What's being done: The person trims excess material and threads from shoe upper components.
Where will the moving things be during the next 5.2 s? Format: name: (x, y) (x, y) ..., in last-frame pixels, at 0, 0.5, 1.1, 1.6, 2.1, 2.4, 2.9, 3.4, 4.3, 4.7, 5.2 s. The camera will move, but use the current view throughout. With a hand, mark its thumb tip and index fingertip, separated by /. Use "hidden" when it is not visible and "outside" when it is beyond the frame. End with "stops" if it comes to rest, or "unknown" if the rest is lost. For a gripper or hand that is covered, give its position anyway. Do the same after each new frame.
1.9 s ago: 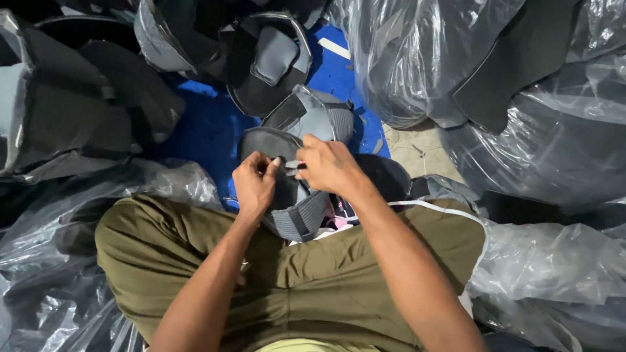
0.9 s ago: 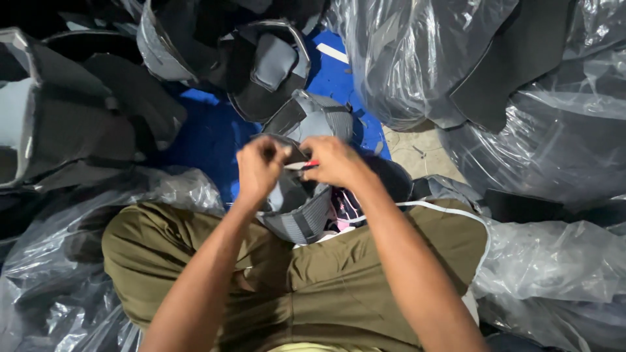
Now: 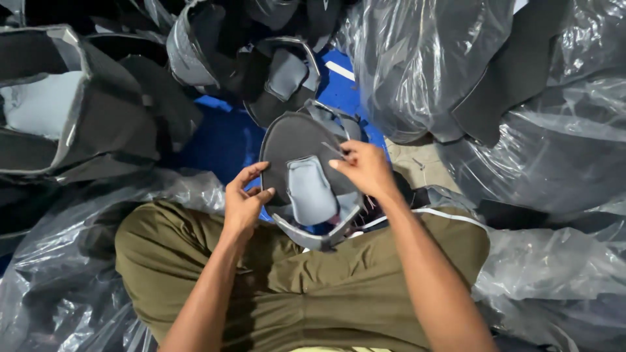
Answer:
gray shoe upper with black lining: (308, 181) (414, 284) (416, 264) (417, 255) (417, 252) (419, 255) (415, 251) (410, 251) (395, 251) (382, 211) (397, 207)
red-handled thread snips: (340, 153) (484, 285) (485, 279) (443, 258) (434, 242) (439, 255) (439, 255) (423, 245) (503, 275) (480, 284) (480, 262)
left hand: (272, 192)/(266, 164) (364, 282)/(388, 239) (381, 233)/(387, 215) (392, 227)/(392, 224) (394, 230)/(394, 227) (388, 233)/(388, 232) (390, 230)/(387, 226) (389, 228)/(388, 231) (359, 226)/(364, 216) (345, 201)/(348, 195) (356, 205)/(359, 196)
right hand: (332, 165)/(341, 152) (466, 283)/(473, 278) (462, 271)/(469, 270) (426, 262)/(445, 244) (422, 246)/(434, 235) (424, 260)/(439, 246) (422, 258)/(439, 242) (412, 250)/(424, 243) (485, 262)/(476, 252) (453, 286)/(454, 263) (445, 264)/(465, 244)

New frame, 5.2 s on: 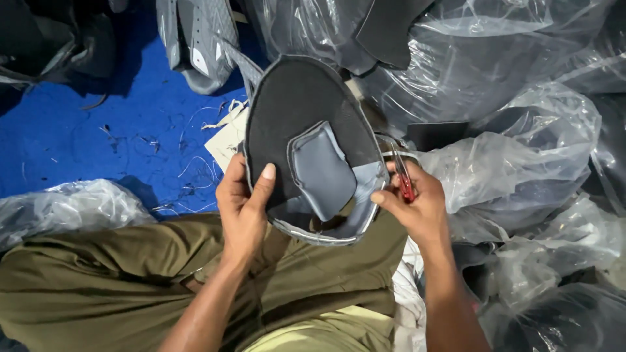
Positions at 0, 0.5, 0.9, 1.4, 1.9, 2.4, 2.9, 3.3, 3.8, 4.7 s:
gray shoe upper with black lining: (313, 154) (315, 159) (314, 158) (322, 159) (317, 143) (319, 144) (294, 166) (290, 171) stops
red-handled thread snips: (403, 179) (484, 173) (497, 182) (400, 164) (396, 150) (400, 163) (402, 157) (420, 202) (385, 203) (378, 200)
left hand: (270, 168)/(270, 157) (273, 173)/(271, 165) (273, 174)/(271, 163) (278, 178)/(276, 162) (353, 209)/(353, 189) (378, 203)/(375, 190) (363, 209)/(359, 209) (349, 208)/(346, 215) (352, 209)/(348, 214) (355, 214)/(352, 216)
right hand: (374, 193)/(386, 166) (453, 176)/(453, 182) (477, 174)/(483, 168) (380, 167)/(388, 173) (380, 158)/(396, 173) (384, 168)/(388, 176) (375, 163)/(366, 159) (403, 214)/(422, 187) (386, 219)/(416, 204) (380, 214)/(418, 206)

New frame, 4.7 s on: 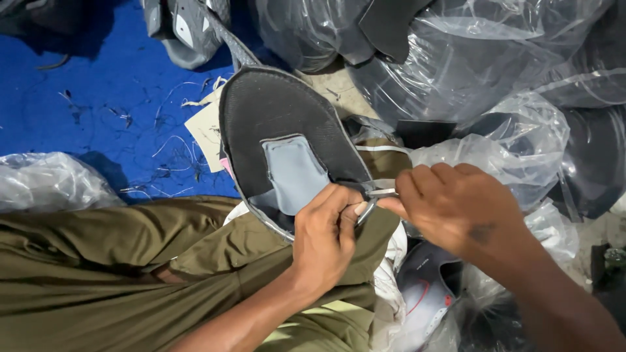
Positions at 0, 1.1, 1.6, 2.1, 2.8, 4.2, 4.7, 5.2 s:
gray shoe upper with black lining: (290, 154) (307, 154) (311, 151) (319, 148) (308, 154) (299, 158) (301, 157) (323, 140)
red-handled thread snips: (383, 190) (419, 209) (409, 182) (403, 174) (402, 182) (407, 214) (432, 208) (404, 158)
left hand: (358, 203)/(355, 205) (362, 210)/(362, 211) (364, 216)/(369, 215) (263, 143)/(263, 143) (380, 212)/(376, 209) (378, 203)/(376, 198) (369, 192)/(365, 196) (225, 132)/(220, 129)
right hand: (384, 204)/(422, 198) (422, 226)/(456, 218) (379, 202)/(389, 161) (380, 179)/(385, 173) (379, 183)/(381, 180) (389, 220)/(416, 210) (406, 211)/(417, 200) (378, 175)/(383, 162)

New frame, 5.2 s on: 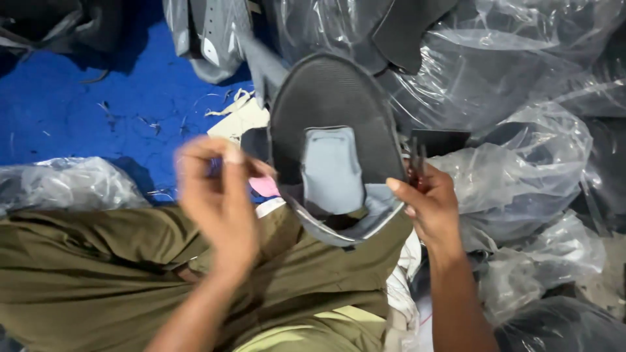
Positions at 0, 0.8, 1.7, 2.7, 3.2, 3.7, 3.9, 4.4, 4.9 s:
gray shoe upper with black lining: (335, 152) (348, 146) (345, 139) (389, 143) (346, 181) (349, 184) (349, 185) (338, 192) (333, 192)
red-handled thread snips: (417, 168) (425, 163) (416, 165) (435, 154) (451, 183) (412, 175) (424, 168) (437, 167) (402, 202)
left hand: (234, 150)/(229, 147) (317, 203)/(305, 160) (314, 193)/(295, 136) (389, 217)/(358, 144) (393, 236)/(399, 192) (362, 190)/(353, 153) (360, 189)/(368, 160) (368, 189)/(366, 176) (356, 173)/(357, 167)
right hand: (390, 186)/(395, 172) (396, 169)/(400, 170) (391, 172)/(402, 185) (416, 166)/(404, 160) (436, 179)/(446, 168) (386, 167)/(386, 168) (398, 163)/(398, 162) (412, 164)/(408, 163) (384, 205)/(396, 184)

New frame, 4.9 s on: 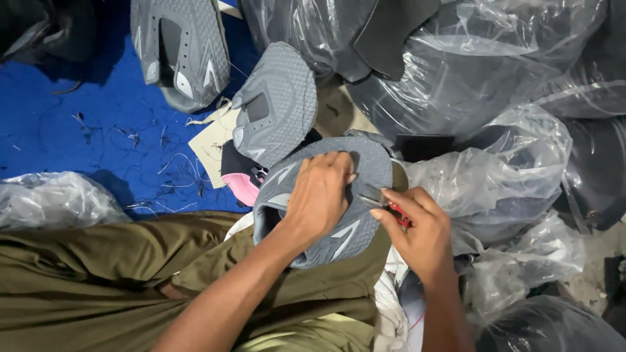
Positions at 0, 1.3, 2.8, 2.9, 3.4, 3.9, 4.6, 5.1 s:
gray shoe upper with black lining: (323, 200) (323, 201) (310, 207) (308, 208) (306, 214) (304, 211) (303, 207) (292, 175)
red-handled thread snips: (391, 209) (374, 196) (354, 186) (352, 185) (339, 185) (343, 191) (393, 197) (366, 169)
left hand: (346, 181)/(346, 175) (339, 165)/(332, 166) (308, 170)/(306, 177) (308, 172)/(306, 177) (309, 180)/(306, 184) (222, 146)/(222, 153) (263, 179)/(258, 174) (223, 179)/(220, 192)
right hand: (374, 213)/(385, 191) (355, 197)/(375, 188) (336, 195)/(353, 179) (334, 193)/(351, 177) (326, 191)/(338, 181) (325, 197)/(343, 182) (374, 204)/(398, 191) (347, 182)/(363, 183)

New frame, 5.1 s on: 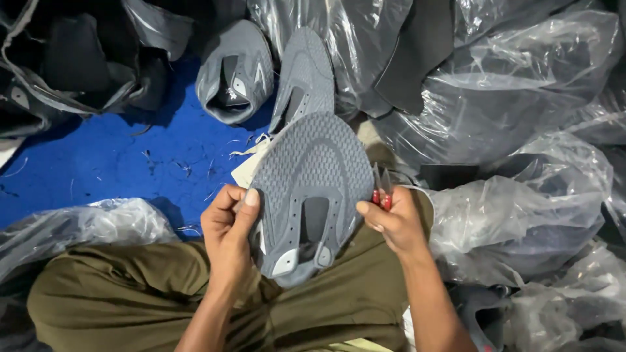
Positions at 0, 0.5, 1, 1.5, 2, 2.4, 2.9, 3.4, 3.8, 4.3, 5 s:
gray shoe upper with black lining: (311, 196) (307, 197) (303, 195) (289, 191) (294, 195) (278, 185) (285, 191) (280, 191) (281, 163) (273, 168) (280, 168)
red-handled thread snips: (381, 194) (377, 202) (372, 199) (366, 198) (376, 172) (350, 176) (351, 182) (349, 190) (355, 183) (339, 195) (343, 195)
left hand: (252, 196)/(249, 208) (265, 192)/(273, 199) (252, 191)/(266, 199) (224, 191)/(243, 188) (264, 214)/(254, 183) (226, 201)/(237, 185) (231, 199)/(253, 184) (229, 203)/(253, 192) (260, 227)/(253, 192) (253, 222)/(242, 191) (267, 228)/(250, 195)
right hand: (363, 205)/(379, 207) (357, 215)/(365, 205) (356, 209)/(378, 219) (349, 213)/(347, 204) (365, 177)/(365, 181) (342, 185)/(331, 182) (343, 194)/(331, 194) (337, 208)/(325, 193) (349, 193)/(344, 191) (316, 229)/(309, 190) (325, 221)/(321, 201)

